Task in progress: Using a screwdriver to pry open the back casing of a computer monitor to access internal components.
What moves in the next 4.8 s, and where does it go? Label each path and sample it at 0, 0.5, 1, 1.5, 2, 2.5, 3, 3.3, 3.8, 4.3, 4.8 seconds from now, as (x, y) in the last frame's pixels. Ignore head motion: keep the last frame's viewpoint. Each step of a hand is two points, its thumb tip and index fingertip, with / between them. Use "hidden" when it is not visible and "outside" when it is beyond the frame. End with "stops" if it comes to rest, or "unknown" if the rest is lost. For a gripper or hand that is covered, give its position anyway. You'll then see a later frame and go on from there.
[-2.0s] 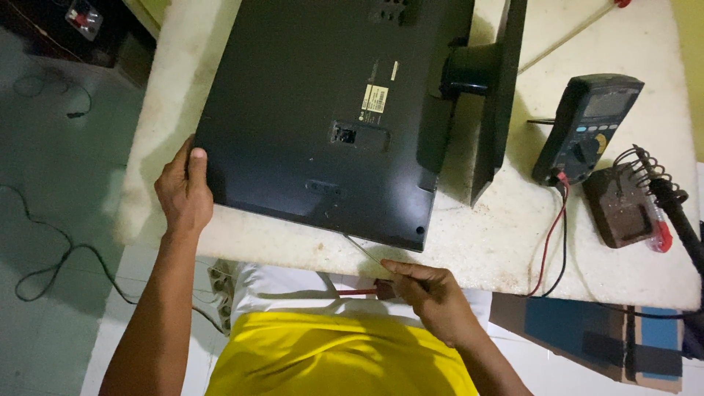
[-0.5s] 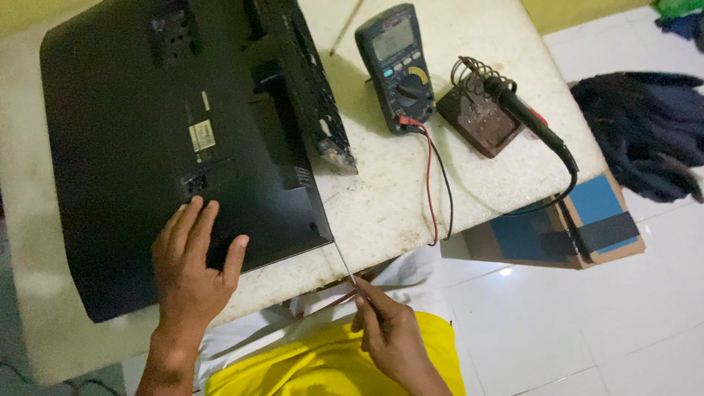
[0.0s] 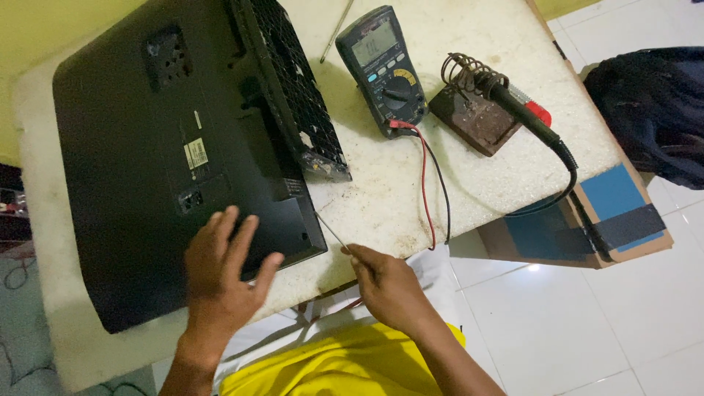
black computer monitor with stand: (171, 152) (189, 144) (190, 144) (182, 149) (182, 158) (187, 161) (172, 141) (69, 114) (38, 88) (25, 79) (8, 72)
dark-handled flat screwdriver: (345, 249) (349, 244) (350, 248) (347, 247) (368, 199) (313, 132) (303, 90) outside outside outside (203, 131)
left hand: (276, 256)/(253, 221) (294, 274)/(315, 192) (283, 275)/(321, 203) (299, 273)/(313, 215) (87, 258)/(57, 254) (84, 273)/(121, 300) (52, 298)/(63, 282) outside outside outside outside
right hand: (356, 262)/(341, 253) (362, 254)/(345, 248) (363, 264)/(346, 249) (358, 267)/(344, 248) (340, 219)/(353, 182) (292, 157)/(312, 159) (276, 115)/(309, 125) (176, 16)/(255, 62) outside/(244, 5) outside (235, 161)/(215, 135)

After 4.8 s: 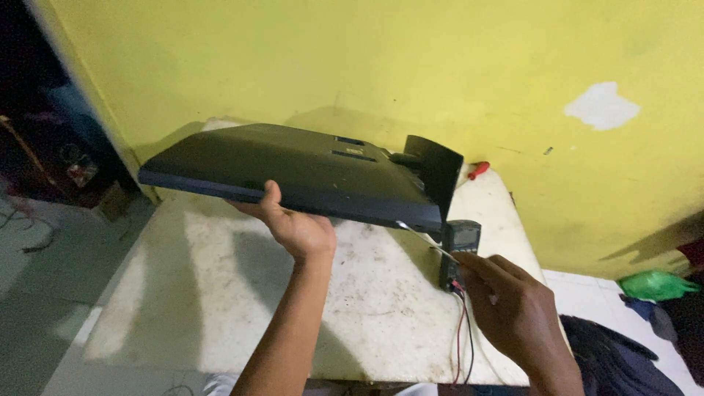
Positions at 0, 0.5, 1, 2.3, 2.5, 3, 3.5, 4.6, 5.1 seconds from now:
black computer monitor with stand: (313, 163) (303, 200) (307, 204) (309, 216) (312, 217) (315, 217) (315, 217) (292, 226) (344, 241)
dark-handled flat screwdriver: (451, 256) (434, 311) (425, 321) (443, 359) (445, 362) (453, 365) (454, 361) (400, 394) (395, 388)
left hand: (276, 187)/(225, 185) (251, 252)/(237, 239) (242, 268)/(241, 239) (244, 287)/(248, 255) (246, 288)/(249, 254) (251, 292)/(252, 255) (251, 295)/(254, 252) (239, 325)/(238, 330) (370, 362)/(365, 328)
right hand: (463, 275)/(454, 260) (440, 318)/(441, 326) (428, 322)/(429, 329) (448, 366)/(447, 360) (448, 366)/(447, 358) (456, 372)/(457, 363) (459, 368)/(455, 359) outside/(394, 379) outside/(395, 382)

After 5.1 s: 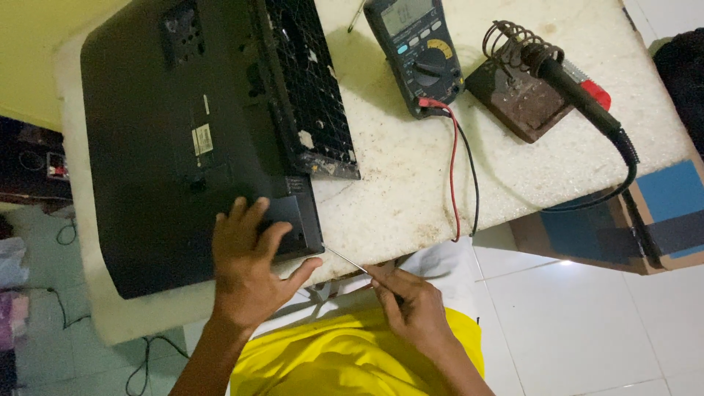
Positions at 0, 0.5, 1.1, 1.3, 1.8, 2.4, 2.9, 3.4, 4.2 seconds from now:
dark-handled flat screwdriver: (366, 273) (368, 268) (365, 268) (367, 268) (354, 276) (347, 251) (346, 242) (347, 246) (357, 271)
left hand: (319, 260)/(286, 230) (299, 269)/(318, 235) (309, 265)/(321, 237) (310, 265)/(320, 237) (308, 268)/(323, 240) (299, 222)/(292, 216) (249, 280)/(250, 275) (318, 281)/(313, 262) (315, 282)/(307, 257)
right hand: (380, 287)/(365, 267) (382, 293)/(372, 263) (379, 292)/(370, 264) (382, 290)/(368, 263) (359, 281)/(340, 268) (374, 256)/(368, 260) (371, 264)/(369, 242) (371, 262)/(357, 246) (372, 288)/(362, 274)

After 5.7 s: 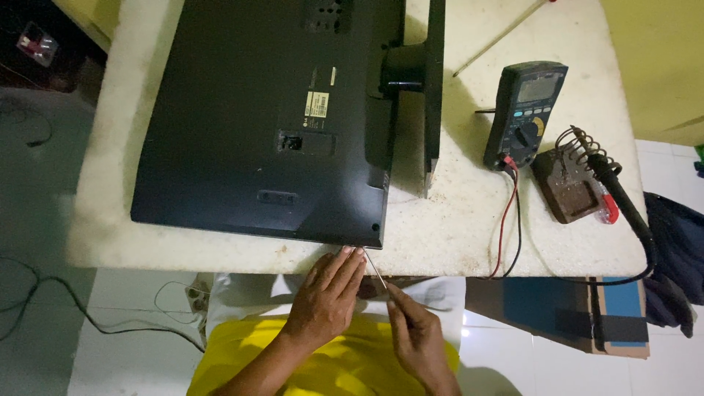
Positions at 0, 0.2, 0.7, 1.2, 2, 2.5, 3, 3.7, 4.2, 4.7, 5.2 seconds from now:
black computer monitor with stand: (280, 102) (280, 102) (283, 100) (288, 92) (297, 11) outside outside outside outside outside (310, 8)
dark-handled flat screwdriver: (385, 286) (378, 283) (372, 277) (387, 275) (457, 197) (531, 201) (515, 189) (566, 127) (487, 113) (462, 133) (462, 181)
left hand: (354, 289)/(365, 259) (351, 290)/(362, 263) (238, 249)/(237, 238) (239, 225)/(238, 228) (281, 126)/(276, 123) (281, 94)/(273, 107) (276, 75)/(266, 80) (268, 52)/(279, 48) (237, 32)/(246, 31) (244, 33)/(258, 48) (249, 79)/(288, 87)
right hand: (391, 306)/(384, 286) (384, 306)/(381, 281) (376, 295)/(376, 282) (389, 291)/(387, 278) (454, 220)/(447, 199) (518, 228)/(534, 214) (515, 236)/(513, 190) (602, 144)/(576, 151) (509, 110)/(540, 152) (470, 137)/(485, 159) (473, 186)/(487, 217)

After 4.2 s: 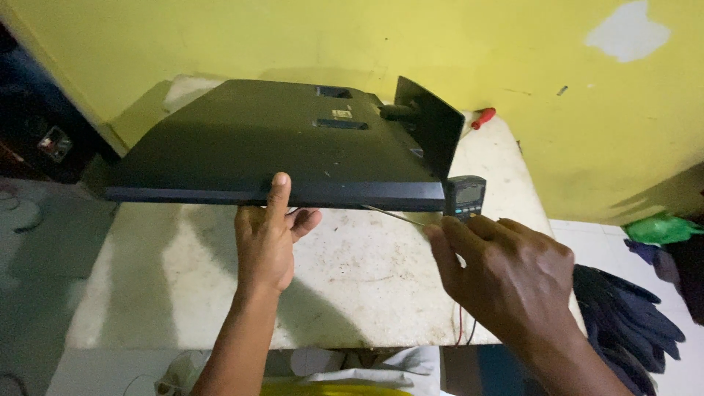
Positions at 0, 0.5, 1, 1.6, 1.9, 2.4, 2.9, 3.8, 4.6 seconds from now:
black computer monitor with stand: (303, 130) (298, 126) (310, 144) (308, 166) stops
dark-handled flat screwdriver: (424, 227) (412, 237) (418, 264) (394, 300) (381, 309) (401, 310) (429, 305) (429, 303) (397, 305)
left hand: (280, 179)/(279, 171) (282, 177)/(285, 181) (278, 200)/(298, 199) (294, 241)/(285, 229) (296, 242)/(287, 231) (292, 239)/(284, 229) (291, 238)/(283, 228) (292, 241)/(283, 228) (295, 240)/(295, 232)
right hand: (434, 226)/(455, 248) (416, 240)/(426, 252) (425, 268)/(436, 288) (398, 310)/(400, 315) (386, 316)/(380, 318) (405, 320)/(410, 331) (434, 312)/(432, 323) (435, 312)/(433, 315) (399, 313)/(384, 316)

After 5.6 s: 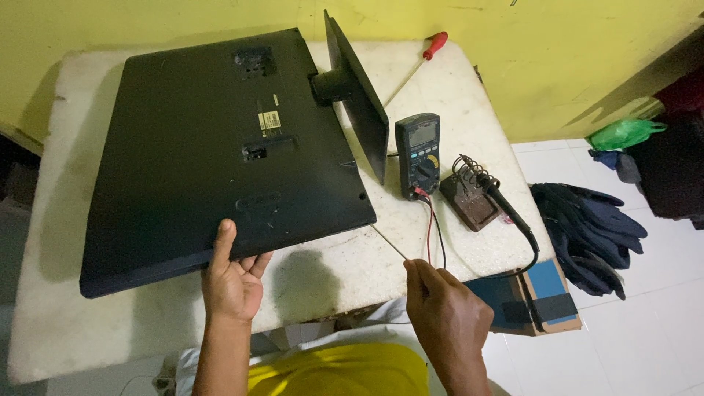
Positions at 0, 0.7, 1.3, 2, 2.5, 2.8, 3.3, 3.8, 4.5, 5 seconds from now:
black computer monitor with stand: (233, 140) (235, 136) (221, 161) (253, 158) (273, 155) (272, 154) (273, 154) (275, 155) (236, 160) (214, 166)
dark-handled flat screwdriver: (405, 259) (377, 262) (364, 299) (366, 298) (362, 299) (351, 307) (348, 309) (356, 306) (348, 290) (342, 285)
left hand: (229, 228)/(232, 217) (225, 227)/(230, 214) (204, 273)/(220, 278) (313, 282)/(327, 261) (322, 273)/(342, 260) (319, 275)/(340, 261) (318, 277)/(339, 262) (324, 274)/(344, 261) (247, 237)/(232, 228) (144, 246)/(95, 237)
right hand: (411, 266)/(412, 276) (378, 272)/(367, 267) (369, 303)/(367, 307) (370, 302)/(372, 309) (369, 304)/(367, 308) (356, 311)/(349, 316) (352, 317)/(347, 314) (363, 336)/(363, 302) (351, 293)/(357, 304) (344, 287)/(353, 300)

